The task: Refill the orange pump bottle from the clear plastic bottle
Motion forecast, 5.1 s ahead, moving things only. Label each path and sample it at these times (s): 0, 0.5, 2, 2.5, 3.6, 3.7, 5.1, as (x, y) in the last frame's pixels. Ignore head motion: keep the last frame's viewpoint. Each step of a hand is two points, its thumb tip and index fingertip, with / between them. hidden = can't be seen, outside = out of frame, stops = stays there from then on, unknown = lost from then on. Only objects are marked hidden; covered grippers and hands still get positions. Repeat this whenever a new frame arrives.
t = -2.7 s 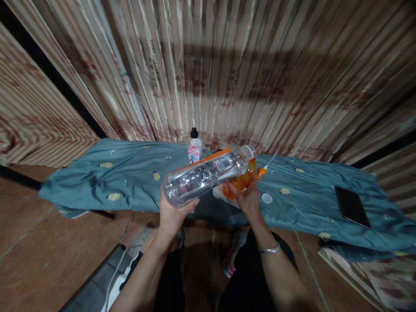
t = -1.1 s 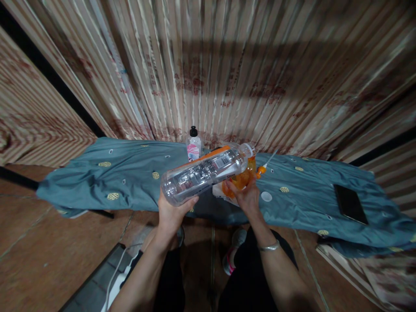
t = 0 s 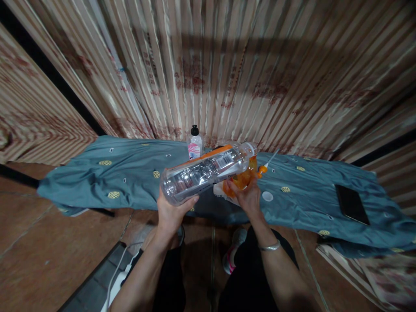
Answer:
left hand: (200, 195)/(179, 177) (199, 194)/(175, 172) (201, 195)/(178, 178) (200, 195)/(176, 173) (201, 194)/(174, 169) (202, 195)/(173, 168) (201, 195)/(170, 168)

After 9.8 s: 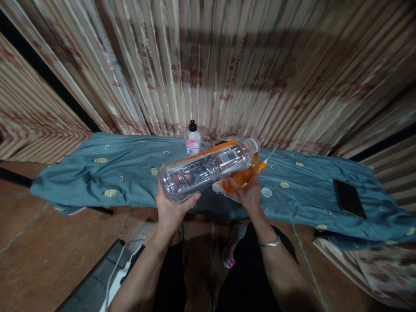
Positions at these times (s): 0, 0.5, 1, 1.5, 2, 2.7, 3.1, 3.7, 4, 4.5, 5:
left hand: (202, 191)/(169, 163) (202, 192)/(169, 164) (203, 191)/(170, 163) (202, 191)/(170, 164) (202, 191)/(169, 164) (202, 192)/(169, 164) (203, 193)/(172, 166) (202, 194)/(174, 171) stops

